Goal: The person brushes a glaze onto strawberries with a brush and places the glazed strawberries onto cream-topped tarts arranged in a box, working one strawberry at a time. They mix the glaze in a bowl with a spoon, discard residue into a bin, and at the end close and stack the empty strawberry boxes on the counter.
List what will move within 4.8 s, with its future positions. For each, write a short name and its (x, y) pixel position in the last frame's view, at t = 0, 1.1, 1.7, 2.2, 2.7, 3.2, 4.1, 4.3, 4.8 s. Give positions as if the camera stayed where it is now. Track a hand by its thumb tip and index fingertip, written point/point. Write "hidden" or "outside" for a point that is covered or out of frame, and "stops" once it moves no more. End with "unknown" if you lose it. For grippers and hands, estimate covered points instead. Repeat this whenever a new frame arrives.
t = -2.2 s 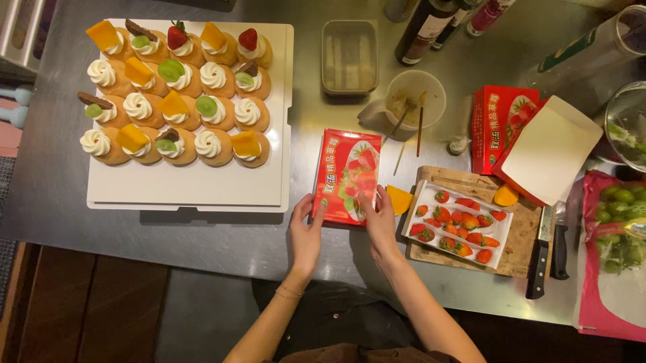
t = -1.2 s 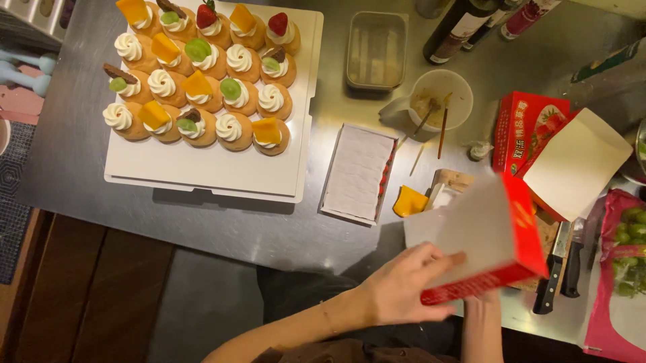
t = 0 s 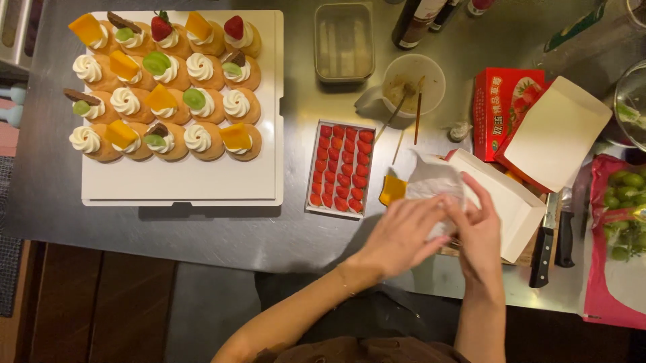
white padding sheet: (434, 187) (482, 198) stops
red strawberry: hidden hidden hidden hidden hidden hidden (333, 210) (285, 213) (141, 156)
wooden-handled glaze brush: (418, 114) (434, 85) (434, 62) (425, 56) (418, 49) (446, 43) (326, 160) (238, 157) outside
left hand: (446, 240)/(444, 212) (343, 167)/(336, 157) (342, 168)/(333, 153) (344, 167)/(340, 159) (345, 169)/(340, 160) (352, 162)/(346, 148) (328, 221)/(322, 197) (270, 215)/(272, 198) (125, 157)/(136, 148)
right hand: (461, 198)/(460, 179) (433, 101)/(433, 96) (437, 62)/(435, 65) (427, 64)/(420, 64) (419, 49)/(418, 53) (447, 36)/(444, 47) (404, 160)/(383, 157) (335, 152)/(313, 143) (205, 249)/(228, 217)

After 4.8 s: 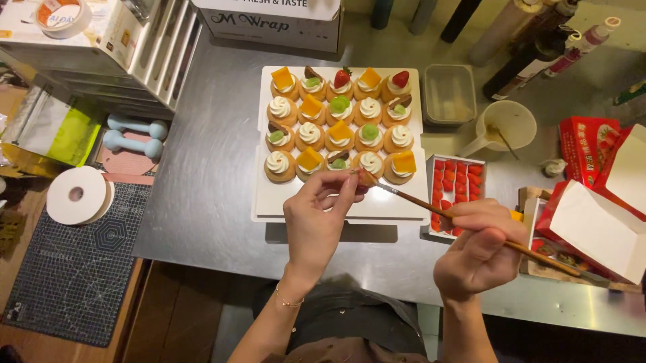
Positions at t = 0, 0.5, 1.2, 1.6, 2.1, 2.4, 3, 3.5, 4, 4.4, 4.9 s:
red strawberry: (363, 179) (343, 169) (389, 167) (412, 182) (402, 195) (412, 196) (418, 193) (455, 165) (417, 172) (408, 171) (409, 177)
wooden-handled glaze brush: (469, 228) (443, 216) (497, 216) (587, 133) (524, 129) (516, 136) (539, 137) (581, 177) (545, 248) (531, 255) (574, 192)
left hand: (353, 181)/(354, 174) (334, 169)/(334, 164) (378, 165)/(377, 161) (399, 177)/(399, 176) (389, 192)/(388, 189) (400, 192)/(398, 189) (407, 190)/(405, 186) (445, 162)/(444, 157) (407, 172)/(404, 165) (397, 174)/(396, 165) (397, 177)/(396, 167)
right hand: (501, 238)/(477, 221) (454, 220)/(447, 209) (516, 217)/(499, 204) (610, 124)/(587, 131) (539, 116)/(527, 125) (524, 126)/(514, 134) (552, 129)/(547, 134) (643, 173)/(592, 175) (567, 257)/(543, 230) (540, 272)/(522, 237) (609, 193)/(556, 186)

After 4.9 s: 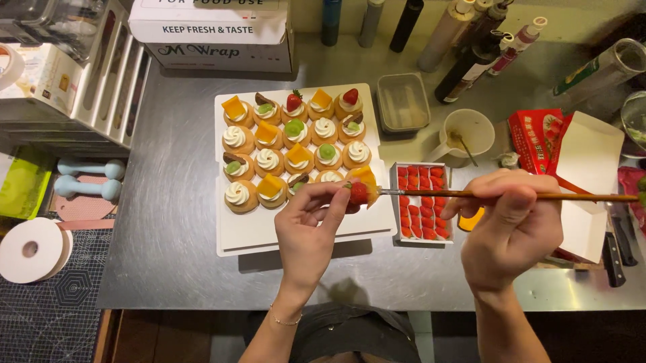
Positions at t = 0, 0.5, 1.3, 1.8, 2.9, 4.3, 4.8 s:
red strawberry: (357, 194) (389, 194) (424, 215) (421, 204) (558, 221) (558, 221) hidden
wooden-handled glaze brush: (503, 195) (522, 197) (473, 150) (473, 150) (508, 186) (506, 290) (506, 290)
long metal spoon: (457, 147) (457, 147) (457, 147) (457, 147) (468, 184) (467, 280) (467, 280)
translucent plastic measuring jug: (466, 134) (466, 134) (466, 134) (454, 132) (486, 158) (467, 259) (467, 259)
stainless steel fridge door: hidden hidden hidden hidden hidden (354, 299) outside
left hand: (344, 196)/(343, 186) (372, 191)/(372, 186) (417, 215)/(413, 214) (412, 200)/(407, 202) (644, 239)/(643, 231) outside outside
right hand: (524, 196)/(486, 191) (558, 184)/(515, 196) (464, 167)/(473, 161) (431, 167)/(434, 161) (481, 189)/(494, 169) (420, 331)/(419, 320) (435, 295)/(431, 289)

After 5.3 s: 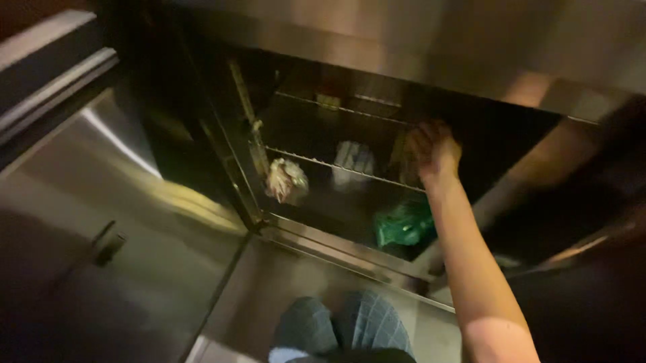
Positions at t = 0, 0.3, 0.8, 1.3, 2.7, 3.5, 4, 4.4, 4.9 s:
wooden-handled glaze brush: hidden hidden hidden hidden (286, 312) (280, 303) (280, 303) (280, 303) (284, 280)
long metal spoon: hidden hidden hidden hidden (263, 329) (251, 289) (251, 289) (252, 305) (260, 281)
translucent plastic measuring jug: (510, 55) (510, 55) (510, 55) outside (259, 309) (255, 297) (255, 297) (259, 301) (255, 282)
white foil-sealed glaze tub: hidden hidden hidden (408, 111) (339, 352) (316, 333) stops
round white tub lid: hidden hidden hidden hidden (321, 329) (251, 261) (207, 338) (215, 308) (215, 308)
right hand: (437, 126)/(428, 123) (421, 20)/(412, 18) outside (441, 58)/(428, 67) (364, 327)/(364, 329) (290, 336)/(303, 316) outside/(269, 354) outside/(264, 357) (280, 303)/(280, 301)

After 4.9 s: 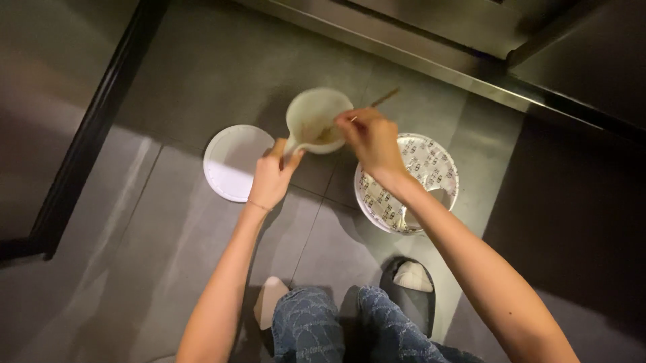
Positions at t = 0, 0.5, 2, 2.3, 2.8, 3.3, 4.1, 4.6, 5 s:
wooden-handled glaze brush: (365, 109) (447, 105) (472, 136) (475, 144) (471, 162) (519, 131) (494, 123) (519, 145) (444, 130)
long metal spoon: (335, 127) (456, 121) (459, 206) (507, 199) (476, 152) (466, 189) (508, 216) (509, 205) (431, 129)
translucent plastic measuring jug: (320, 120) (398, 102) (415, 131) (421, 134) (438, 150) (435, 135) (425, 131) (431, 138) (390, 124)
left hand: (302, 153)/(290, 150) (360, 155)/(345, 141) (357, 181)/(348, 170) (365, 184)/(353, 167) (377, 196)/(365, 177) (388, 190)/(372, 175) (384, 192)/(370, 177) (384, 205)/(370, 179) (359, 185)/(349, 174)
right hand: (342, 125)/(340, 121) (516, 123)/(498, 126) (504, 183)/(488, 196) (587, 180)/(565, 200) (489, 132)/(499, 115) (466, 202)/(468, 192) (581, 209)/(556, 223) (594, 194)/(557, 209) (476, 148)/(480, 124)

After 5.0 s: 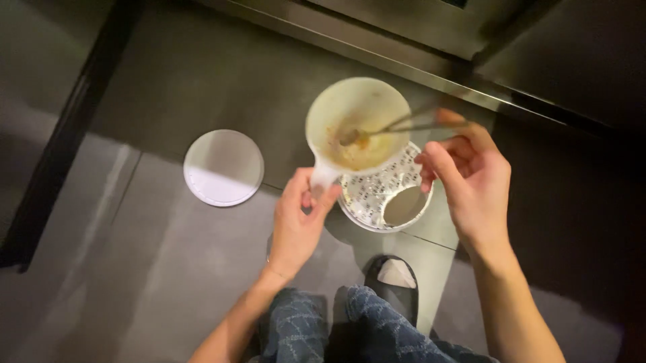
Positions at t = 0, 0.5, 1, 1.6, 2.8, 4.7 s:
wooden-handled glaze brush: (409, 128) (310, 112) (337, 117) (337, 117) (337, 117) (348, 123)
long metal spoon: (394, 124) (302, 124) (332, 131) (332, 131) (332, 131) (341, 133)
translucent plastic measuring jug: (358, 125) (284, 130) (295, 131) (295, 131) (295, 131) (319, 147)
white foil-sealed glaze tub: (387, 190) (387, 190) (387, 190) (386, 189) (414, 207) hidden
round white tub lid: (223, 167) (223, 167) (222, 186) (390, 182) (427, 211) hidden
left hand: (337, 189)/(326, 180) (293, 168)/(282, 169) (188, 195)/(181, 194) (393, 240)/(400, 227) (375, 206)/(371, 185) (330, 181)/(321, 182)
right hand: (440, 143)/(441, 122) (444, 155)/(427, 152) (449, 150)/(433, 147) (431, 169)/(433, 161) (457, 183)/(445, 190) outside

